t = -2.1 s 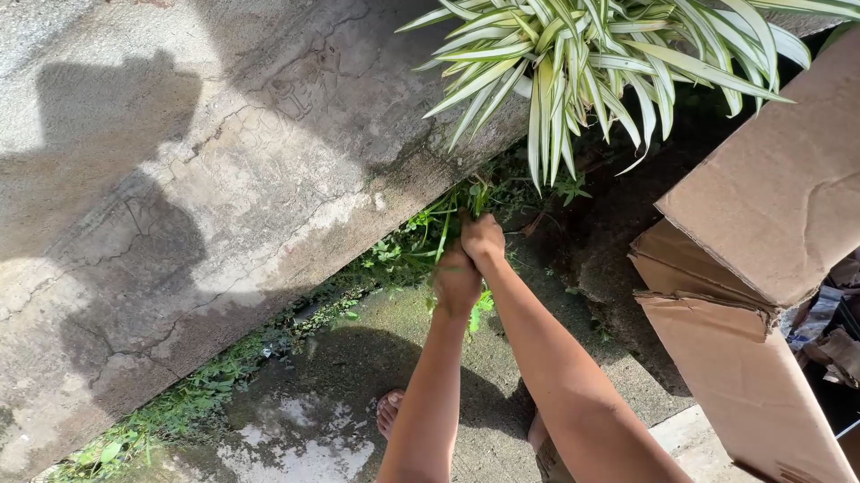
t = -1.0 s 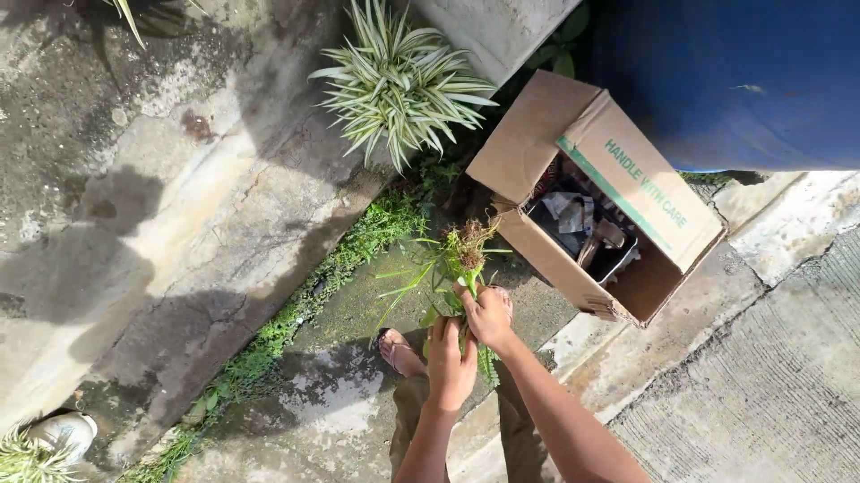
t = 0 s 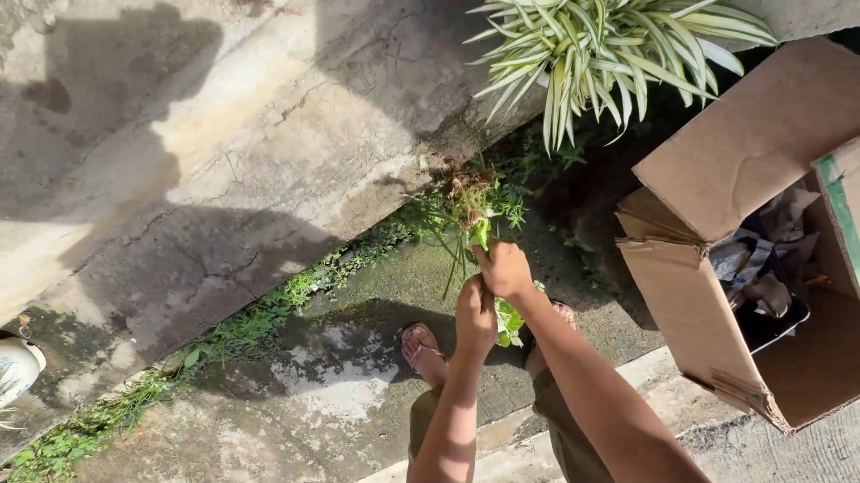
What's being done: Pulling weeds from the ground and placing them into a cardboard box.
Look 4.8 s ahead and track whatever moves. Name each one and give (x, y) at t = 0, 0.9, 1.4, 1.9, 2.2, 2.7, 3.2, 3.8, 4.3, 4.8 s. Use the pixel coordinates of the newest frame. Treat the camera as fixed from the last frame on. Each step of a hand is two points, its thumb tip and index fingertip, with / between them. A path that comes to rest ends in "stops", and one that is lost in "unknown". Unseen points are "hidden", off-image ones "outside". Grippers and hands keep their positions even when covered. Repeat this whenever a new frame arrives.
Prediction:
large leafy weed clump with roots: (473, 225) (475, 217) (483, 235) (516, 145) (492, 176) (483, 105) (509, 193) (504, 185) (469, 150) (534, 251)
left hand: (487, 289)/(488, 281) (496, 285)/(494, 277) (466, 256)/(463, 230) (451, 301)/(451, 276) (452, 297)/(453, 274) (457, 296)/(458, 280) (462, 306)/(465, 290) (468, 265)/(459, 241) (461, 265)/(454, 242) (493, 297)/(491, 273)
right hand: (477, 250)/(475, 245) (478, 222)/(479, 220) (500, 248)/(489, 244) (505, 197)/(508, 163) (499, 198)/(505, 199) (480, 154)/(478, 130) (506, 224)/(519, 216) (504, 206)/(515, 211) (476, 189)/(482, 176) (545, 267)/(540, 280)

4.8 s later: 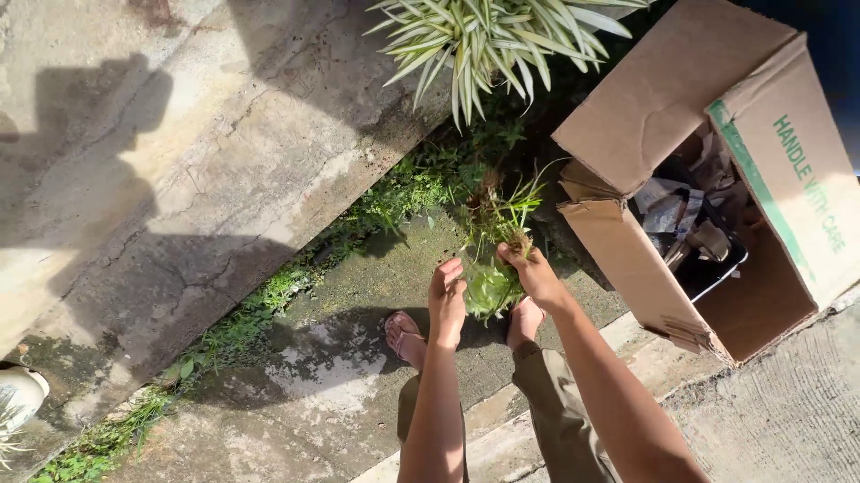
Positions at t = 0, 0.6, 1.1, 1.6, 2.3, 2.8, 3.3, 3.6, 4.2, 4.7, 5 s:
large leafy weed clump with roots: (500, 235) (758, 304) (702, 242) stops
thin stringy weed bunch with roots: hidden hidden hidden (441, 182) (441, 182) (426, 192) (428, 183) (440, 192) (473, 218) (443, 152) (468, 182)
left hand: (460, 281)/(456, 260) (635, 310)/(644, 308) (605, 291)/(606, 271) (433, 206)/(418, 178) (411, 189)/(413, 198) (419, 195)/(420, 186) (406, 173)/(394, 172) (417, 193)/(424, 194) (440, 227)/(439, 225) (421, 194)/(413, 185) (439, 211)/(447, 205)
right hand: (503, 246)/(501, 260) (744, 365)/(748, 345) (703, 318)/(721, 286) (481, 204)/(483, 186) (431, 179)/(436, 187) (407, 173)/(423, 181) (417, 181)/(422, 183) (426, 195)/(427, 208) (453, 226)/(454, 241) (425, 180)/(422, 186) (439, 194)/(439, 202)

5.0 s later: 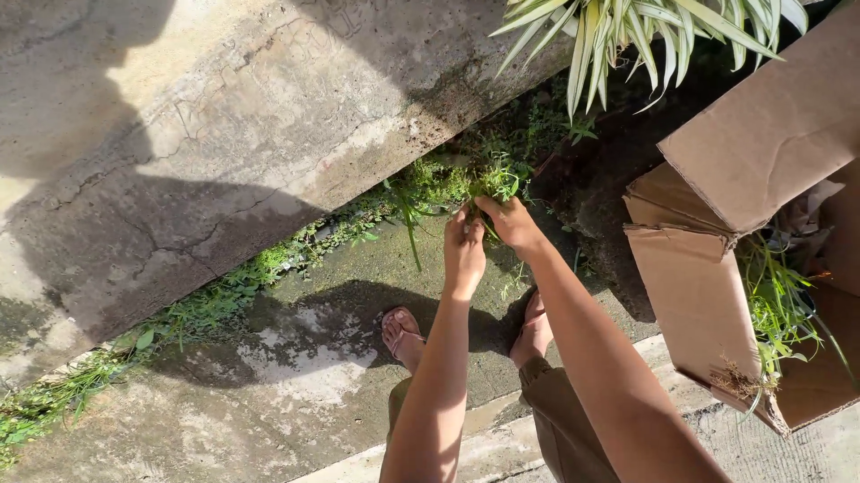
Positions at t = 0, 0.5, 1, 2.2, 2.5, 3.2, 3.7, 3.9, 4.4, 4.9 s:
thin stringy weed bunch with roots: (494, 185) (499, 245) (500, 113) (537, 290) (636, 402) (764, 331) (764, 331) (764, 331) hidden hidden
bushy small-leaved weed bunch with roots: hidden hidden hidden hidden hidden hidden (419, 171) (419, 171) (419, 171) (406, 158)
left hand: (476, 218)/(484, 212) (493, 262)/(487, 261) (478, 255)/(474, 233) (497, 328)/(498, 314) (581, 436)/(611, 417) outside/(799, 456) (594, 361)/(578, 344) (463, 297)/(443, 276) (399, 162)/(413, 166) (408, 175)/(417, 177)
right hand: (480, 198)/(473, 206) (508, 265)/(503, 248) (482, 163)/(486, 172) (579, 311)/(541, 314) outside/(734, 470) outside (661, 362)/(669, 354) (546, 310)/(552, 289) (461, 246)/(454, 238) (409, 156)/(413, 151)

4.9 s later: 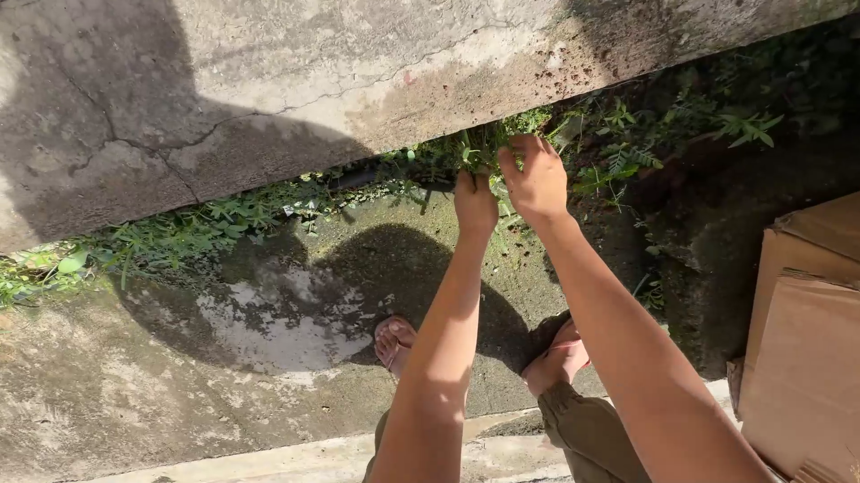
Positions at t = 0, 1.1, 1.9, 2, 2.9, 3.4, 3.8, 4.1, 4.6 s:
bushy small-leaved weed bunch with roots: (497, 150) (498, 133) (506, 142) (506, 142) (504, 160) (575, 199) (731, 150) (621, 244) (738, 118)
left hand: (479, 170)/(485, 175) (417, 176)/(403, 176) (404, 158)/(405, 161) (403, 165)/(392, 170) (485, 172)/(493, 182) (583, 249)/(587, 262) (740, 205)/(722, 222) (627, 262)/(610, 278) (656, 186)/(656, 210)
right hand: (508, 150)/(511, 144) (475, 140)/(486, 153) (486, 148)/(496, 163) (487, 149)/(496, 163) (485, 198)/(486, 199) (569, 262)/(571, 260) (702, 221)/(717, 220) (618, 276)/(617, 274) (775, 201)/(766, 228)

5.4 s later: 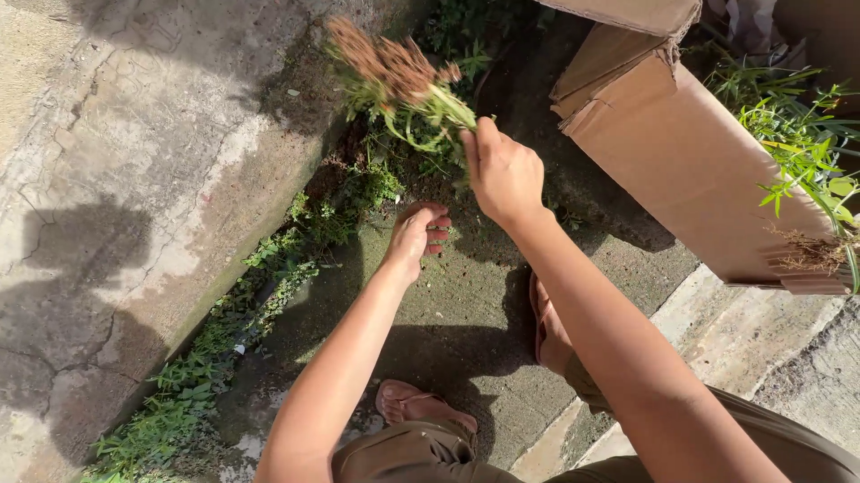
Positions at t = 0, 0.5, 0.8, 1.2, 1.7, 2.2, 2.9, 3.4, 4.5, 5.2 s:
bushy small-leaved weed bunch with roots: (414, 97) (448, 145) (509, 154) (529, 204) (527, 172) outside (840, 160) hidden hidden hidden
small weed sprigs: hidden hidden hidden hidden hidden hidden (633, 226) (560, 239) (537, 232) (484, 203)
left hand: (432, 211)/(443, 212) (450, 220)/(454, 218) (448, 225)/(452, 227) (462, 226)/(468, 223) (468, 213)/(474, 209) outside (497, 186)/(489, 174) (512, 236)/(514, 230) (511, 192)/(500, 191) (483, 211)/(480, 206)
right hand: (465, 132)/(484, 146) (463, 166)/(486, 185) (529, 169)/(537, 193) (546, 216)/(546, 239) (558, 167)/(565, 186) outside (610, 294)/(607, 277) (552, 223)/(574, 230) (533, 241)/(541, 242) (500, 212)/(495, 214)

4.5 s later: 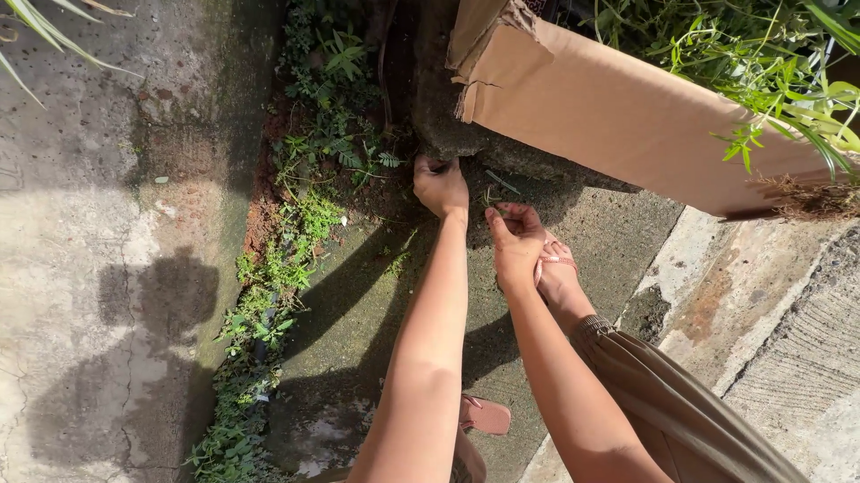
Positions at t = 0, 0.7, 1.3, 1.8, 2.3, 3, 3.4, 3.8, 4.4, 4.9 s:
small weed sprigs: (492, 201) (398, 220) (452, 190) (395, 293) (476, 226) hidden hidden hidden hidden hidden
dark green weed tuft: hidden hidden hidden hidden hidden hidden (303, 107) (303, 107) (327, 126) (294, 174)
left hand: (455, 160)/(443, 165) (398, 232)/(391, 230) (339, 266)/(329, 248) (357, 327)/(334, 285) (419, 410)/(406, 377) (374, 230)/(378, 247) (270, 196)/(261, 182) (293, 115)/(303, 119) (323, 156)/(322, 153) (323, 198)/(320, 191)
right hand: (491, 213)/(501, 210) (422, 220)/(421, 222) (442, 194)/(446, 188) (386, 396)/(418, 366) (475, 252)/(479, 237) outside (253, 123)/(225, 43) (330, 117)/(336, 110) (325, 99)/(329, 113) (303, 169)/(308, 182)

